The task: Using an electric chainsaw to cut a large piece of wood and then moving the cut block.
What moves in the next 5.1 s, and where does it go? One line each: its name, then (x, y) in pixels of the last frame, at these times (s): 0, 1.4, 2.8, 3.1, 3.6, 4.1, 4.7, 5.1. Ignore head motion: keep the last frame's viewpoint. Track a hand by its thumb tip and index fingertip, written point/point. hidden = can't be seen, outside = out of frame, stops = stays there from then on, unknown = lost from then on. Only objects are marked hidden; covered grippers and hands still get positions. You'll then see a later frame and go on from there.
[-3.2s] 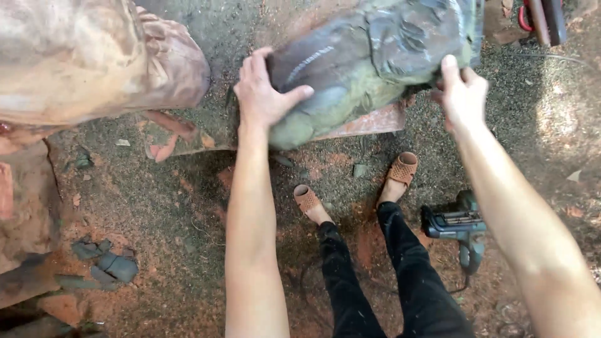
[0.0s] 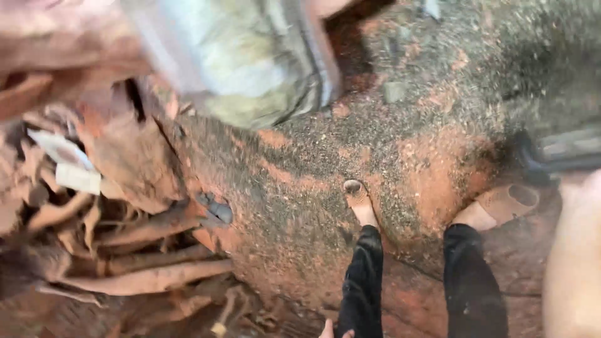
teal electric chainsaw: (566, 150) (400, 243) (343, 228) (345, 233) (348, 237) (339, 235) (345, 243) (344, 251)
left hand: (350, 331)/(335, 322) outside/(332, 302) (311, 261)/(299, 243) (319, 261)/(303, 245) (323, 266)/(304, 254) (314, 252)/(297, 245) (320, 268)/(301, 258) (318, 278)/(307, 263)
right hand: outside/(599, 139) outside/(439, 337) (369, 294)/(373, 306) (368, 300)/(376, 319) (366, 304)/(377, 296) (357, 303)/(368, 308) (361, 317)/(380, 297) (360, 327)/(372, 332)

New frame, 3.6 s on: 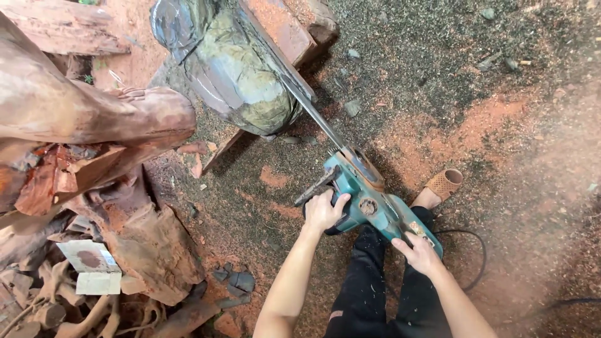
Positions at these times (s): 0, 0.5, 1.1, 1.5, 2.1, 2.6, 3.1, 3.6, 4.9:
teal electric chainsaw: (360, 192) (352, 187) (359, 196) (360, 198) (362, 195) (352, 188) (348, 183) (343, 180) (337, 171)
left hand: (347, 196)/(333, 204) (338, 184)/(326, 198) (346, 195)/(332, 207) (347, 197)/(337, 208) (348, 194)/(335, 203) (338, 187)/(326, 195) (334, 183)/(323, 189) (327, 180)/(317, 187) (322, 170)/(312, 177)
right hand: (393, 237)/(402, 240) (384, 232)/(396, 242) (392, 244)/(403, 238) (393, 248)/(407, 258) (394, 242)/(406, 255) (379, 232)/(397, 245) (376, 227)/(389, 233) (366, 224)/(382, 223) (361, 213)/(379, 227)

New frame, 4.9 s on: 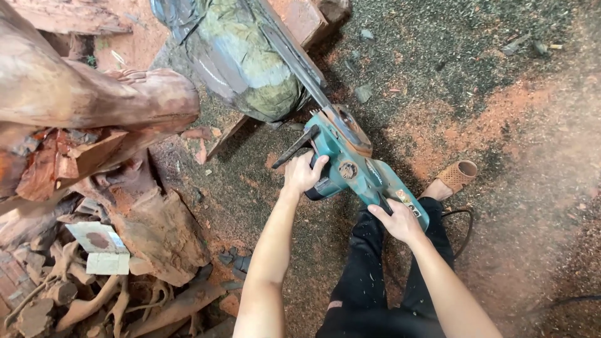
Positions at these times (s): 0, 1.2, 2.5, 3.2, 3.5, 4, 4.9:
teal electric chainsaw: (343, 158) (343, 157) (336, 148) (332, 144) (329, 142) (331, 142) (325, 139)
left hand: (327, 156)/(316, 163) (328, 157)/(316, 165) (319, 145)/(309, 156) (315, 141)/(305, 153) (312, 137)/(302, 149) (313, 138)/(303, 150) (307, 133)/(299, 146)
right hand: (367, 203)/(385, 217) (369, 205)/(386, 220) (361, 195)/(375, 209) (362, 192)/(375, 206) (359, 189)/(372, 203) (359, 188)/(372, 202) (352, 184)/(366, 201)

